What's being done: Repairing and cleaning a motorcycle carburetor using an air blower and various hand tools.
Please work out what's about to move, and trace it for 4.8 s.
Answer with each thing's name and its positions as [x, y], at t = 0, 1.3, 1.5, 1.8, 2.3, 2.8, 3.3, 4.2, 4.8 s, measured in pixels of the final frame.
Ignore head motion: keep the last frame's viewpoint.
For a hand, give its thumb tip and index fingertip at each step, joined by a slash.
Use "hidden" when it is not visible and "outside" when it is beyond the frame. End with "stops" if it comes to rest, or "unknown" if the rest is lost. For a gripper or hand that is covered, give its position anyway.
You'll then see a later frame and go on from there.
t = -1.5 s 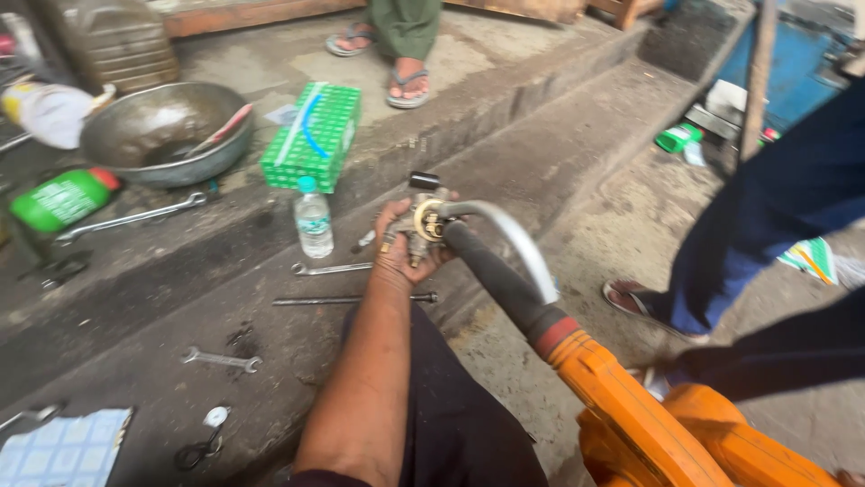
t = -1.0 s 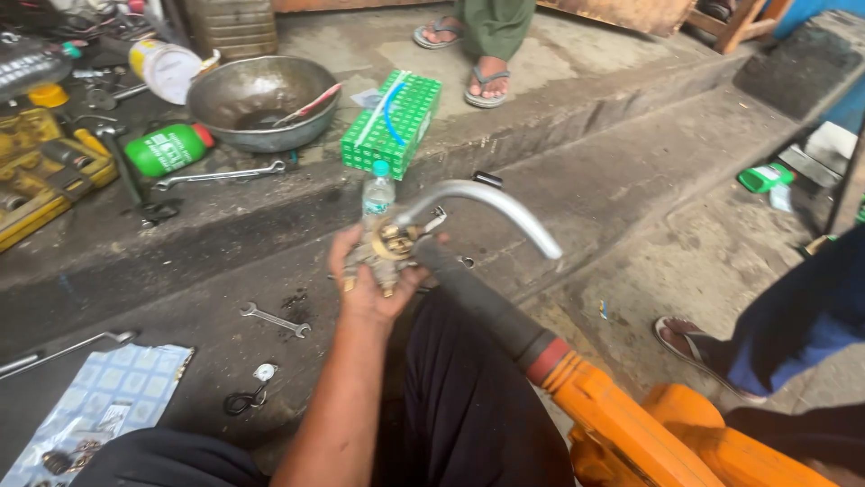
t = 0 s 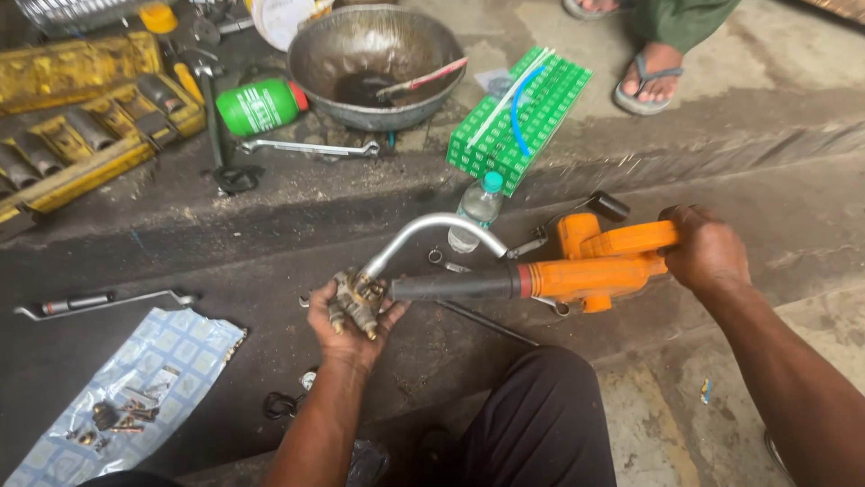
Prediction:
orange air blower: [581, 271] [555, 245] stops
carburetor part with curved metal pipe: [362, 288] [199, 390] [224, 397] [255, 411] [291, 382] [284, 405] [296, 421] [293, 431] outside
grey cleaning rag: hidden outside outside outside [315, 422] [308, 467] [374, 463] outside hidden
left hand: [331, 281]/[365, 271] [123, 405]/[170, 346] [163, 417]/[218, 344] [197, 437]/[257, 339] [254, 416]/[300, 339] [260, 396]/[274, 361] [272, 414]/[291, 363] [286, 430]/[285, 371] outside/[269, 425]
right hand: [661, 250]/[660, 219] outside outside outside [325, 459]/[322, 412] [325, 469]/[308, 416] [400, 475]/[386, 435] outside unknown

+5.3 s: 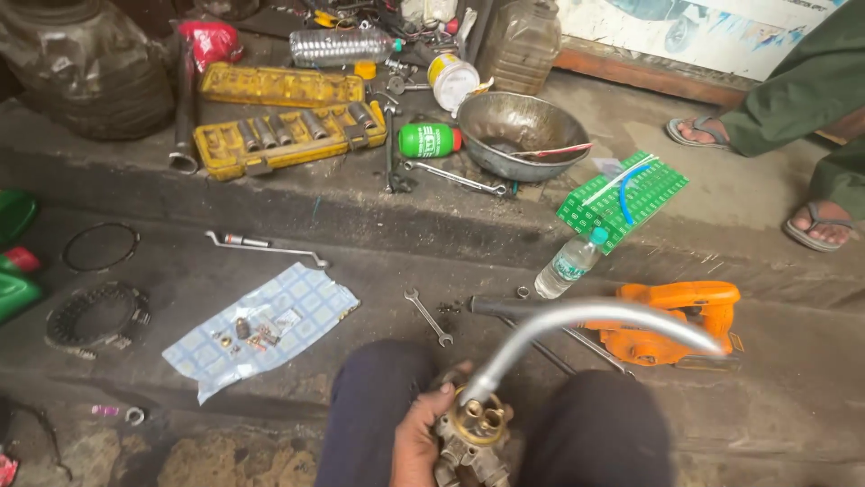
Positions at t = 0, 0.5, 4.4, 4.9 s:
carburetor part with curved metal pipe: [477, 413] [470, 431] hidden hidden
small clear zip bag: [607, 166] [607, 166] [619, 145] [634, 120]
left hand: [445, 390]/[476, 368] [442, 399]/[437, 384] unknown

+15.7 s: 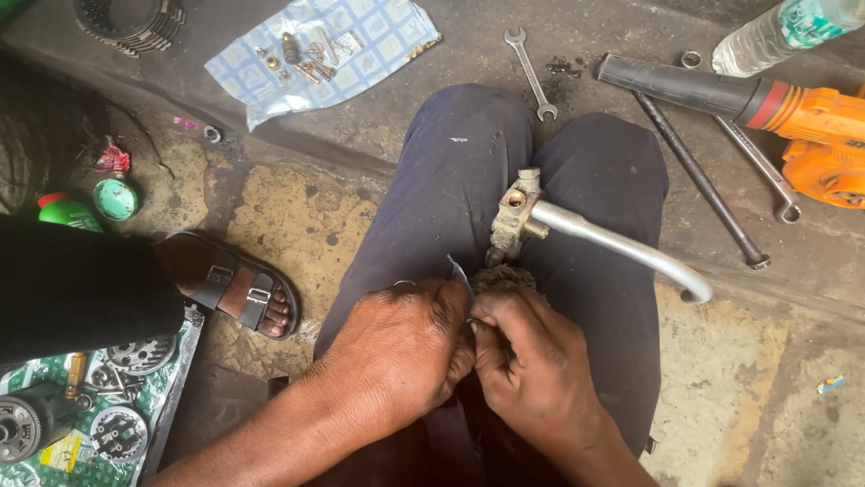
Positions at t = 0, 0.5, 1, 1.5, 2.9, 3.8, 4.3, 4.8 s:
small clear zip bag: [462, 281] [462, 280] [456, 282] [469, 271] [505, 300] [496, 301] [487, 299] [497, 297]
left hand: [468, 341]/[451, 314] [465, 330]/[454, 311] [481, 337]/[464, 323] [480, 322]/[461, 306] [491, 307]/[476, 308] [482, 307]/[485, 287] [477, 304]/[488, 293] [462, 271]/[463, 276]
right hand: [477, 323]/[475, 305] [490, 315]/[487, 292] [487, 317]/[487, 308] [510, 296]/[510, 290] [510, 336]/[510, 338] [491, 329]/[504, 335] [480, 323]/[487, 330] [480, 346]/[494, 355]

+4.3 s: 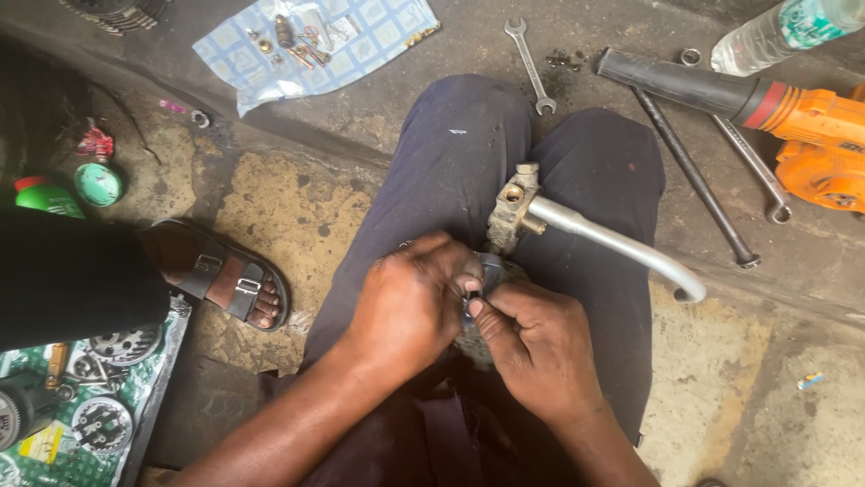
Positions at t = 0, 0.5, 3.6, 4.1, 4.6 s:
small clear zip bag: [482, 281] [493, 279] hidden hidden [498, 242]
left hand: [473, 285]/[485, 275] [458, 253]/[460, 258] unknown
right hand: [474, 305]/[481, 312] [474, 327]/[488, 336] unknown

